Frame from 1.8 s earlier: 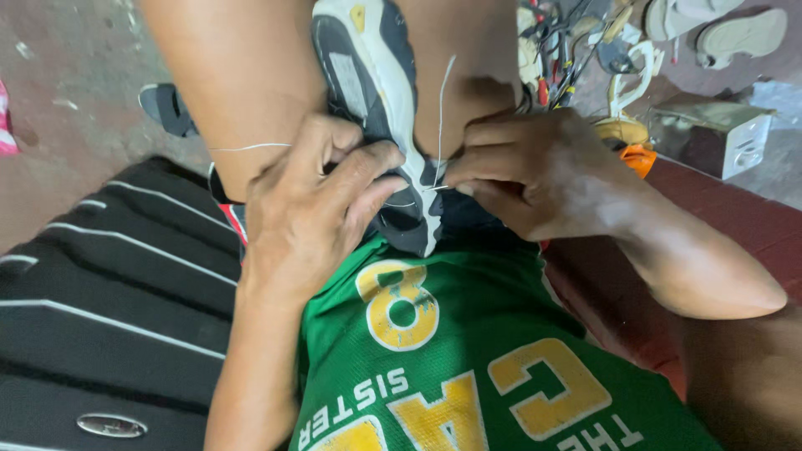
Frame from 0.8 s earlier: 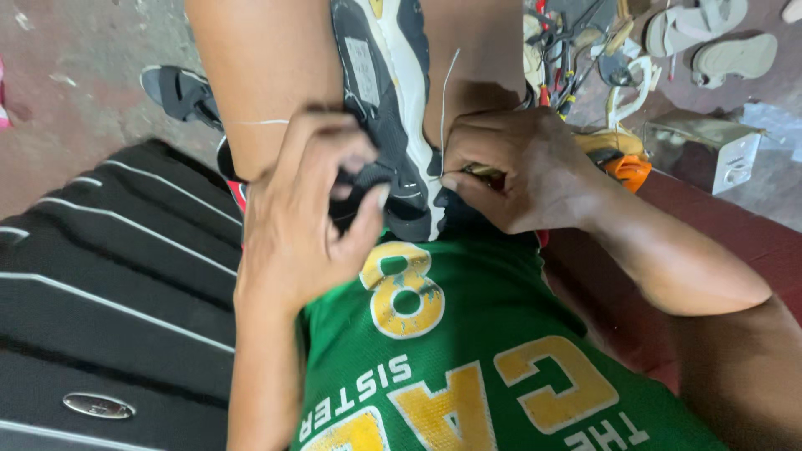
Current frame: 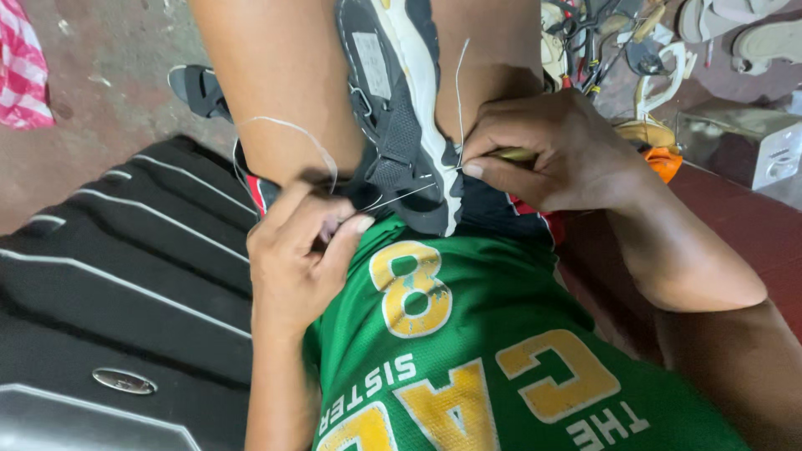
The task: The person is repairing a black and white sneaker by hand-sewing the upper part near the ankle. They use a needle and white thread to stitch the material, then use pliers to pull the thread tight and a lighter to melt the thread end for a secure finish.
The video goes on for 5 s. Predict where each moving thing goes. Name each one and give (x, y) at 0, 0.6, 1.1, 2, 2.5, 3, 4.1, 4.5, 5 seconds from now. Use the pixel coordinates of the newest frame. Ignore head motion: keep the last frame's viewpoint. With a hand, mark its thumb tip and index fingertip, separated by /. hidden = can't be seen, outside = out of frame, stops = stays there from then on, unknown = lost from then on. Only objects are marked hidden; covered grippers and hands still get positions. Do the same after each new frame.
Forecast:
black and white sneaker-style sandal: (403, 113) (401, 105) (402, 99) (401, 84) (412, 92) (411, 88) (410, 86) (398, 95) (394, 101)
brass-handled stitching awl needle: (501, 155) (457, 171) (438, 178) hidden hidden (500, 184) (475, 187) (467, 187) (466, 178)
white sewing thread: (382, 203) (413, 185) (422, 185) (466, 181) (443, 172) (459, 186) (450, 207) (386, 195) (308, 214)
left hand: (364, 216)/(343, 214) (403, 187)/(405, 172) (408, 189)/(405, 176) (456, 209)/(444, 174) (414, 188)/(410, 181) (445, 200)/(447, 124) (432, 200)/(423, 124) (383, 204)/(336, 241) (146, 213)/(160, 270)
right hand: (474, 171)/(476, 163) (460, 177)/(467, 170) (470, 182)/(482, 172) (492, 190)/(554, 165) (469, 189)/(459, 116) (484, 203)/(498, 188) (490, 196)/(474, 154) (427, 233)/(440, 158) (419, 205)/(437, 143)

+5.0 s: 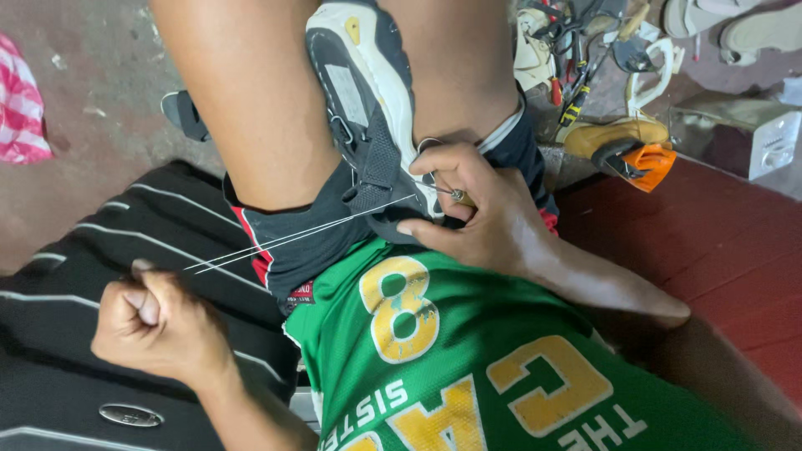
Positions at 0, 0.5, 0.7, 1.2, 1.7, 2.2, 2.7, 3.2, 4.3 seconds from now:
black and white sneaker-style sandal: (376, 123) (386, 122) (386, 122) (386, 122) (382, 124) (380, 126) (384, 123) (392, 121) (384, 121)
brass-handled stitching awl needle: (455, 194) (465, 189) (469, 186) (481, 180) (410, 195) (457, 157) (511, 114) (456, 187) (438, 188)
white sewing thread: (301, 234) (368, 213) (390, 208) (394, 201) (313, 178) (398, 215) (390, 209) (282, 161) (258, 164)
left hand: (138, 246)/(155, 302) (394, 228)/(345, 197) (387, 216)/(349, 240) (365, 236)/(363, 227) (408, 214)/(371, 231) (379, 224)/(346, 249) (327, 197)/(274, 184) (402, 188)/(365, 154) (398, 179)/(362, 145)
right hand: (409, 223)/(423, 161) (501, 202)/(482, 114) (465, 183)/(438, 118) (471, 191)/(484, 184) (414, 198)/(425, 202) (423, 188)/(441, 195) (535, 130)/(509, 125) (488, 192)/(462, 178) (466, 191)/(467, 185)

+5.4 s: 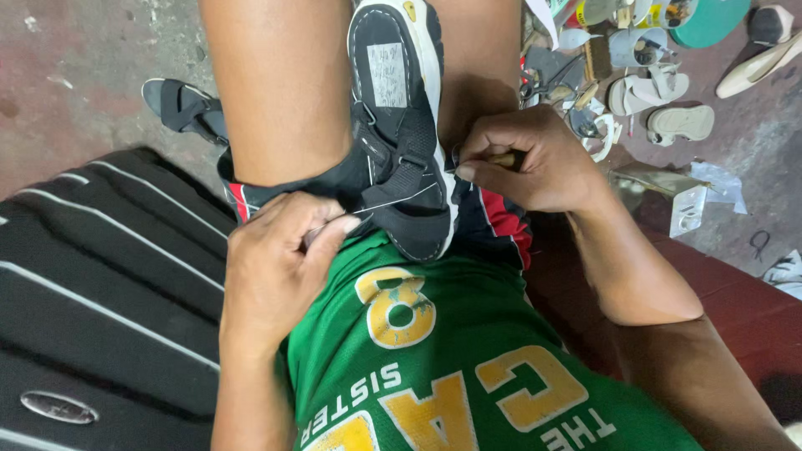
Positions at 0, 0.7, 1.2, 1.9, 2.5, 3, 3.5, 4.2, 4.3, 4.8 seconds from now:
black and white sneaker-style sandal: (403, 128) (395, 124) (393, 128) (387, 124) (393, 109) (410, 106) (406, 102) (408, 104) (408, 109) (405, 126)
brass-handled stitching awl needle: (496, 159) (443, 180) (436, 182) (456, 169) (465, 176) (472, 182) (451, 185) (459, 191) (460, 191) (466, 195)
white sewing thread: (395, 200) (404, 187) (408, 193) (435, 177) (458, 177) (442, 181) (434, 193) (451, 214) (458, 192) (401, 195)
left hand: (352, 219)/(336, 207) (388, 188)/(389, 174) (399, 190)/(392, 181) (398, 195)/(387, 196) (457, 188)/(443, 166) (411, 183)/(410, 144) (458, 212)/(438, 107) (460, 223)/(437, 117) (419, 216)/(421, 149) (395, 220)/(365, 211)
right hand: (465, 172)/(475, 171) (454, 188)/(454, 176) (450, 189)/(451, 177) (439, 187)/(493, 169) (475, 191)/(527, 179) (469, 197)/(476, 183) (447, 206)/(467, 192) (482, 209)/(469, 176) (483, 204)/(472, 166) (414, 233)/(437, 160)

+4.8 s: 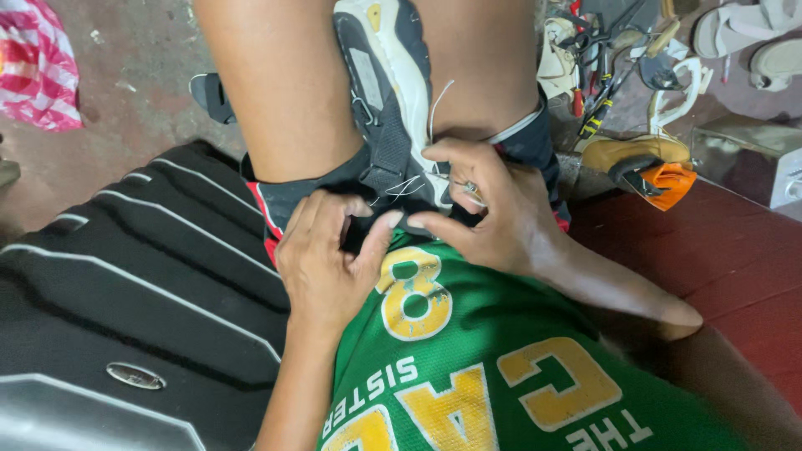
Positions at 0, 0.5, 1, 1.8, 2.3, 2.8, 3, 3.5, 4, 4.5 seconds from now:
brass-handled stitching awl needle: (467, 187) (469, 187) (460, 187) (441, 168) (430, 157) (438, 153) (441, 151) (431, 160) (421, 168) (509, 98)
white sewing thread: (399, 189) (399, 191) (388, 191) (373, 202) (385, 193) (386, 188) (383, 189) (295, 159) (397, 199) (434, 174)
left hand: (394, 216)/(361, 209) (397, 199)/(385, 198) (351, 197)/(351, 196) (409, 217)/(352, 176) (352, 206)/(332, 246) (353, 221)/(357, 199) (361, 217)/(357, 187) (399, 191)/(368, 195) (380, 207)/(344, 229) (397, 193)/(333, 139)
right hand: (415, 228)/(433, 150) (418, 221)/(431, 153) (412, 220)/(422, 157) (486, 208)/(478, 113) (447, 168)/(455, 155) (448, 157)/(429, 135) (453, 160)/(451, 153) (437, 173)/(452, 181) (414, 176)/(429, 172) (512, 118)/(496, 107)

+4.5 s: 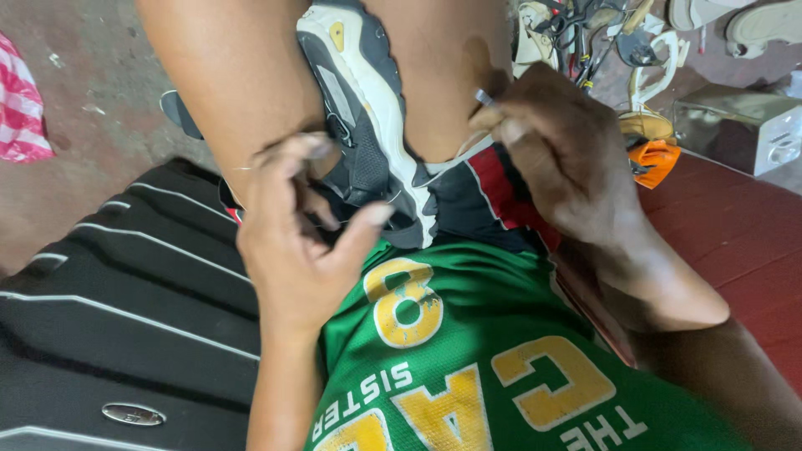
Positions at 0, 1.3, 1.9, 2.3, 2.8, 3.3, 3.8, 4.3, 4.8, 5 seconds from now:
black and white sneaker-style sandal: (368, 125) (384, 121) (377, 132) (382, 134) (374, 143) (389, 153) (391, 154) (375, 151) (384, 154) (379, 150)
brass-handled stitching awl needle: (491, 105) (430, 176) (436, 184) (430, 190) (460, 176) (483, 159) (485, 163) (470, 172) stops
white sewing thread: (420, 185) (394, 205) (385, 216) (386, 215) (383, 221) (354, 239) (378, 233) (363, 230) (381, 229) (382, 237)
left hand: (383, 205)/(315, 155) (388, 167)/(356, 137) (385, 182)/(351, 147) (385, 180)/(353, 147) (386, 180)/(353, 144) (304, 245)/(298, 238) (357, 250)/(330, 229) (314, 230)/(296, 249) (367, 253)/(343, 223) (349, 270)/(341, 270)
right hand: (495, 125)/(479, 115) (472, 179)/(453, 173) (445, 186)/(481, 183) (435, 191)/(468, 180) (420, 183)/(446, 177) (443, 168)/(472, 173) (446, 169)/(473, 173) (431, 190)/(443, 177) (439, 194)/(450, 181) (437, 195)/(451, 179)

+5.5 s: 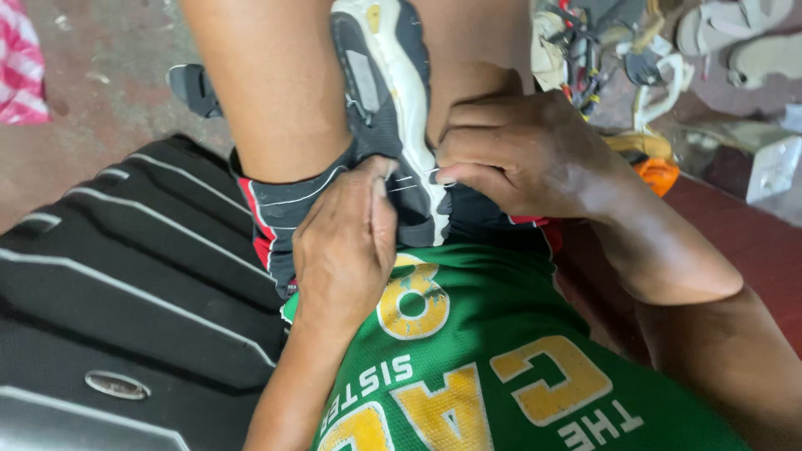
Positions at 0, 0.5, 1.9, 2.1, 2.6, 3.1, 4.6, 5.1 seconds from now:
black and white sneaker-style sandal: (391, 120) (390, 116) (394, 90) (400, 95) (404, 94) (396, 103) (405, 90) (403, 88)
brass-handled stitching awl needle: (435, 173) (432, 171) hidden hidden hidden (469, 178) (502, 118) hidden
white sewing thread: (401, 187) (404, 179) (469, 158) (464, 173) (464, 168) (437, 182) (457, 152) (466, 192)
left hand: (382, 184)/(383, 161) (396, 186)/(388, 178) (450, 174)/(453, 149) (427, 164)/(429, 153) (453, 200)/(446, 150) (407, 170)/(403, 170) (472, 217)/(424, 96) (472, 208)/(435, 91)
right hand: (442, 179)/(457, 165) (435, 175)/(455, 162) (476, 184)/(536, 150) (468, 219)/(489, 158) (480, 193)/(478, 150) (449, 211)/(460, 162) (478, 126)/(489, 116) (499, 188)/(490, 157)

